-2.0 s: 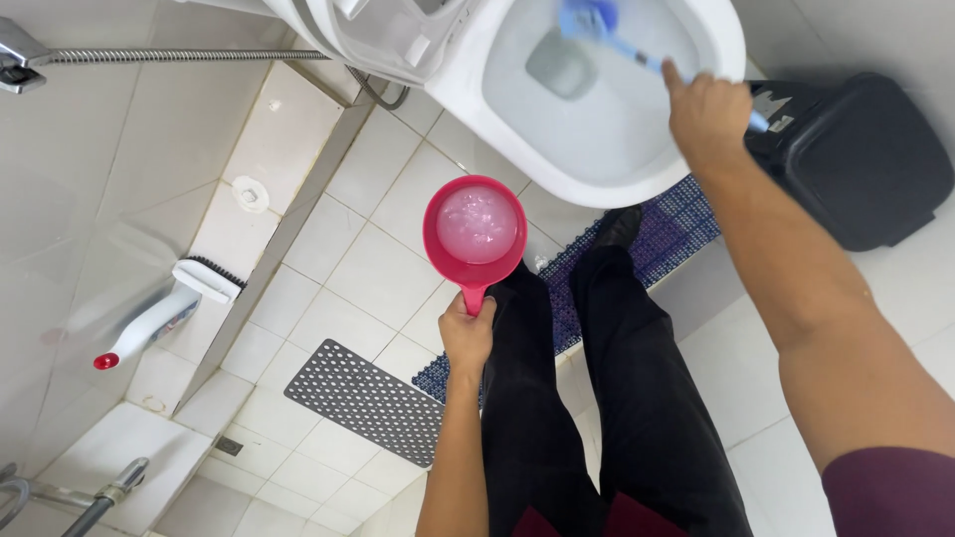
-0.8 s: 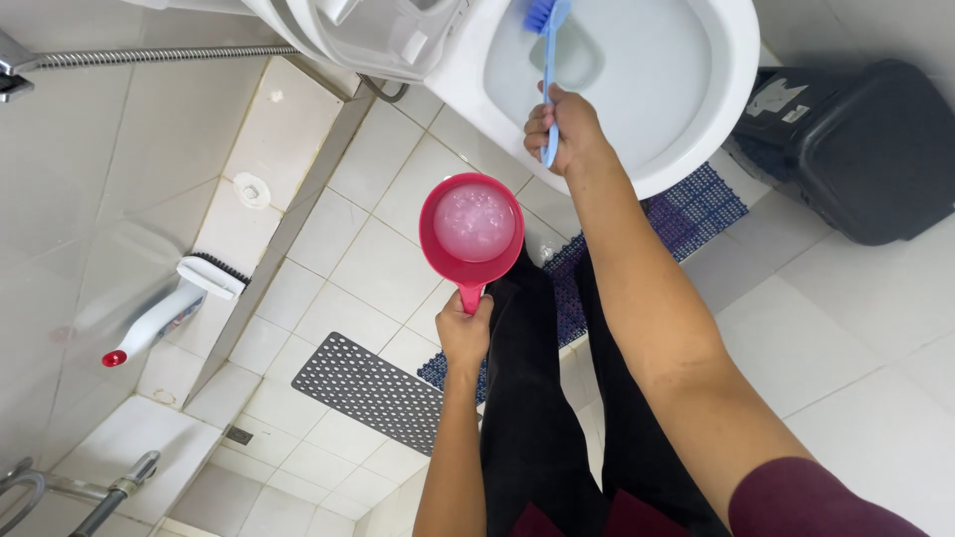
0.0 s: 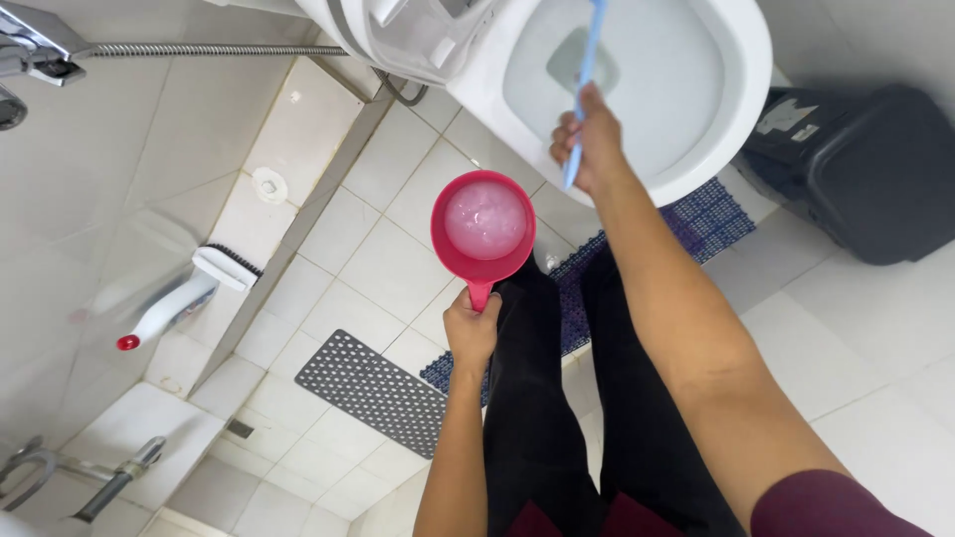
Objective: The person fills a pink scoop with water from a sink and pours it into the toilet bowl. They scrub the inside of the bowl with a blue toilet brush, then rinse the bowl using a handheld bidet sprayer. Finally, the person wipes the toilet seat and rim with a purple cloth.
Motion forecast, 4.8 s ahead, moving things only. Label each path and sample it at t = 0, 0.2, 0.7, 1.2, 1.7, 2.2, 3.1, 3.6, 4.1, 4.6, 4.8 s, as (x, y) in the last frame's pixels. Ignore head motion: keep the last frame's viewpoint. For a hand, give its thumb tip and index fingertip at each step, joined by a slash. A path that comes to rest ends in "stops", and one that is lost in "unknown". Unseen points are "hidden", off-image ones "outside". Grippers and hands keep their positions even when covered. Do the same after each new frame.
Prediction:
pink plastic scoop: (483, 228) (478, 230) (552, 202) (611, 174) (563, 175) (523, 210) (546, 222) (541, 216) (537, 227) (529, 224) (525, 225)
blue toilet brush: (586, 72) (555, 157) (707, 256) (696, 232) (703, 213) (659, 80) (697, 99) (719, 188) (649, 227) (689, 112) (606, 184)
left hand: (494, 294)/(491, 295) (491, 295)/(489, 298) (543, 269)/(537, 263) (579, 248)/(568, 240) (553, 245)/(547, 243) (527, 280)/(522, 276) (542, 292)/(537, 287) (539, 287)/(536, 284) (536, 293)/(532, 287) (531, 296)/(527, 289) (527, 293)/(523, 288)
right hand: (587, 89)/(572, 85) (570, 189)/(566, 176) (792, 323)/(775, 285) (762, 293)/(742, 259) (790, 293)/(776, 257) (741, 109)/(700, 84) (759, 153)/(737, 108) (776, 217)/(754, 190) (688, 250)/(667, 242) (736, 150)/(737, 142) (639, 210)/(622, 200)

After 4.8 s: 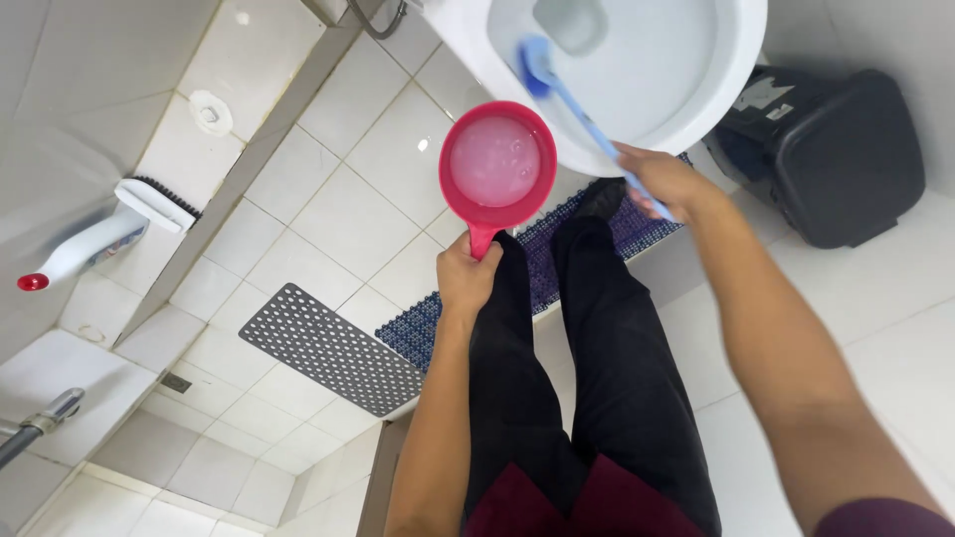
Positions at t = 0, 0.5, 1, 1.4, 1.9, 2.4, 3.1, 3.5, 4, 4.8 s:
pink plastic scoop: (497, 169) (470, 163) (461, 161) (458, 164) (457, 168) (460, 160) (468, 164) (463, 160) (470, 166) (482, 165)
blue toilet brush: (589, 127) (586, 92) (555, 48) (573, 40) (571, 73) (577, 66) (570, 46) (645, 105) (589, 85) (554, 45)
left hand: (495, 243)/(491, 237) (486, 235)/(482, 238) (479, 237)/(476, 245) (476, 238)/(472, 248) (474, 238)/(470, 248) (475, 235)/(472, 243) (479, 235)/(475, 244) (477, 231)/(472, 239) (480, 237)/(478, 241) (485, 236)/(481, 242)
right hand: (621, 160)/(604, 146) (592, 129)/(582, 120) (556, 86)/(549, 75) (571, 79)/(565, 69) (572, 111)/(571, 102) (587, 113)/(576, 106) (575, 83)/(573, 75) (656, 134)/(651, 135) (586, 106)/(588, 112) (555, 78)/(550, 68)

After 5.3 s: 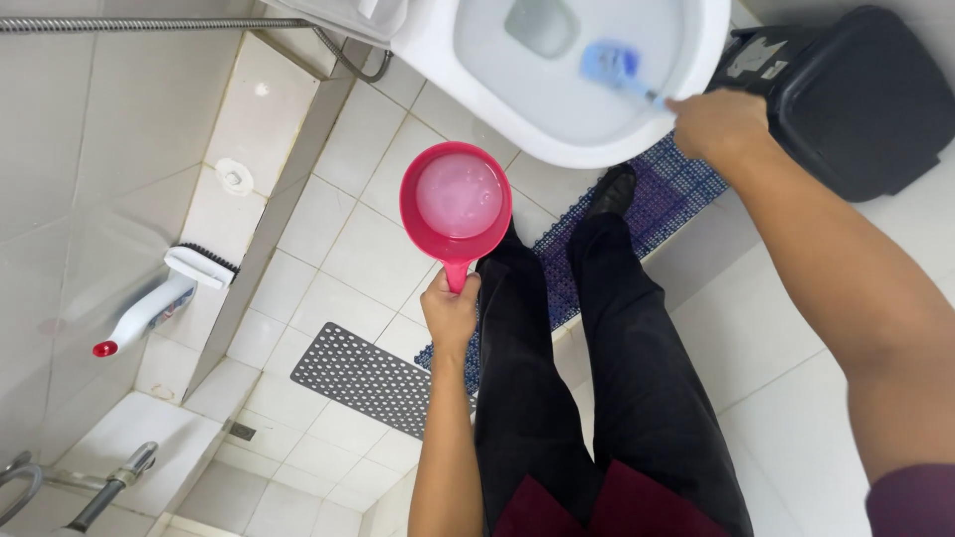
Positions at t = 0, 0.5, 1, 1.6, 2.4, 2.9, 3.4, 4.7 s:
pink plastic scoop: (455, 204) (461, 213) (460, 207) (546, 195) (757, 82) (762, 83) (807, 139) (807, 139)
blue toilet brush: (654, 97) (661, 62) (564, 102) (669, 211) (742, 180) (730, 166) (785, 231) (785, 231)
left hand: (474, 276)/(473, 281) (475, 281)/(474, 284) (475, 279)/(472, 284) (527, 267)/(522, 270) (718, 134)/(706, 129) (729, 135)/(702, 125) (555, 202)/(564, 216) outside
right hand: (703, 112)/(674, 71) (691, 113)/(693, 105) (583, 129)/(576, 117) (690, 273)/(679, 268) (731, 193)/(727, 197) (693, 175)/(696, 173) (666, 287)/(672, 275) (397, 375)/(398, 366)

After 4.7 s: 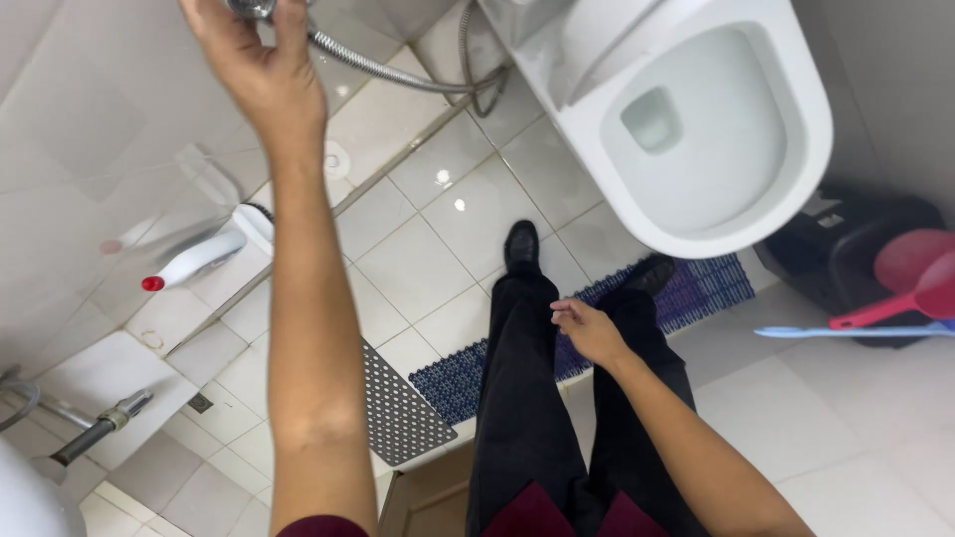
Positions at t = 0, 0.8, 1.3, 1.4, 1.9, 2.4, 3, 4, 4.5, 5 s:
blue toilet brush: (865, 331) (865, 331) (884, 321) (886, 348) (787, 249) (727, 200) (751, 99) (740, 111) (751, 110) (778, 135)
chrome bidet sprayer: (257, 9) (751, 182) (751, 141) (744, 130) (715, 133) (664, 103) (683, 102) (659, 86) (675, 108) (686, 120)
left hand: outside (760, 201)/(736, 187) (756, 167)/(738, 149) (754, 156)/(737, 152) (719, 145)/(703, 149) (678, 106)/(675, 124) (704, 116)/(692, 117) (688, 80)/(681, 99) (691, 112)/(673, 128) (698, 130)/(681, 134)
right hand: (559, 315)/(553, 308) (844, 315)/(837, 329) (886, 317)/(881, 318) (887, 345)/(883, 347) (821, 311)/(838, 293) (769, 261)/(788, 216) (796, 110)/(806, 86) (795, 160)/(788, 125) (808, 147)/(798, 120) (846, 171)/(831, 140)

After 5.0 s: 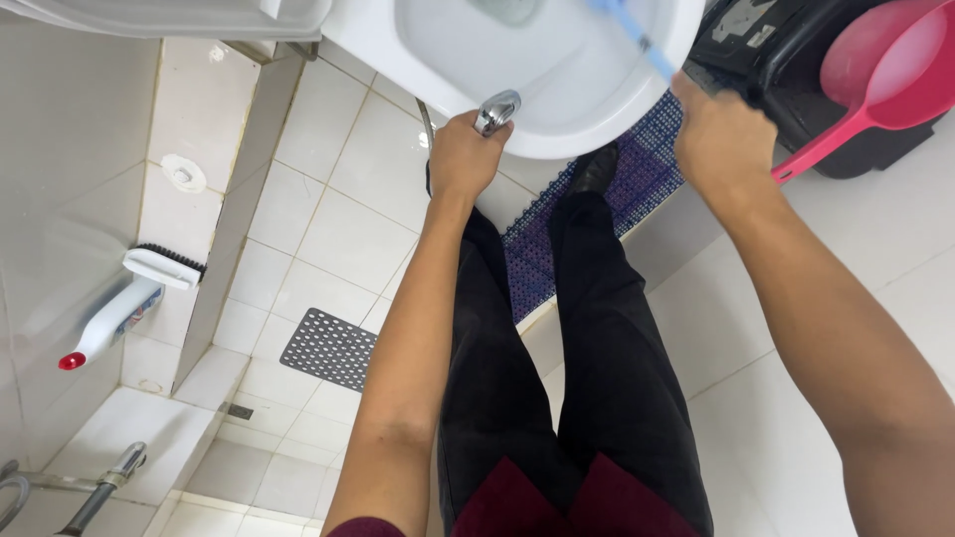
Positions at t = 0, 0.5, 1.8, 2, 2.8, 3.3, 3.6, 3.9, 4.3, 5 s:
blue toilet brush: (645, 45) (638, 101) (579, 99) (578, 104) (576, 110) (573, 112) (594, 105) (608, 104) (613, 111) (561, 67)
chrome bidet sprayer: (494, 115) (494, 119) (449, 58) (447, 41) (449, 43) (455, 60) (460, 91) (450, 94) (439, 96) (449, 96)
left hand: (510, 126)/(499, 129) (506, 131)/(492, 135) (435, 79)/(431, 80) (438, 66)/(429, 64) (437, 68)/(432, 70) (482, 57)/(483, 83) (485, 75)/(488, 75) (473, 77)/(484, 87) (459, 79)/(469, 77) (466, 80)/(477, 101)
right hand: (693, 124)/(671, 83) (672, 147)/(663, 128) (629, 144)/(616, 136) (619, 144)/(604, 138) (600, 162)/(599, 149) (599, 168)/(598, 151) (618, 165)/(616, 148) (635, 166)/(632, 150) (639, 174)/(637, 158) (594, 136)/(599, 112)

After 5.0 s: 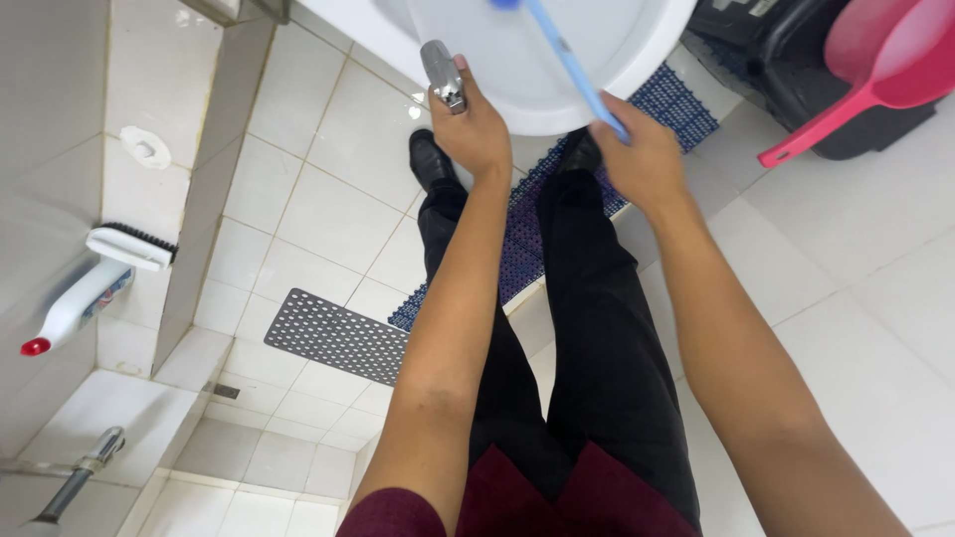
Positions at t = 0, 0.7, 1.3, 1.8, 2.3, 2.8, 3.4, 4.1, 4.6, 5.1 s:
blue toilet brush: (564, 49) (526, 15) (513, 23) (542, 26) (601, 40) (532, 28) outside outside hidden hidden
chrome bidet sprayer: (445, 79) (463, 84) (460, 82) (445, 81) (443, 51) outside outside outside outside outside
left hand: (463, 62)/(474, 85) (481, 79)/(478, 100) (481, 90)/(470, 104) (470, 90)/(472, 92) (460, 54)/(449, 86) outside outside outside outside outside
right hand: (596, 124)/(602, 98) (539, 36)/(533, 7) (554, 77)/(548, 47) (560, 82)/(560, 54) (634, 97)/(637, 70) (565, 88)/(566, 61) (663, 52)/(668, 11) (702, 25)/outside outside outside

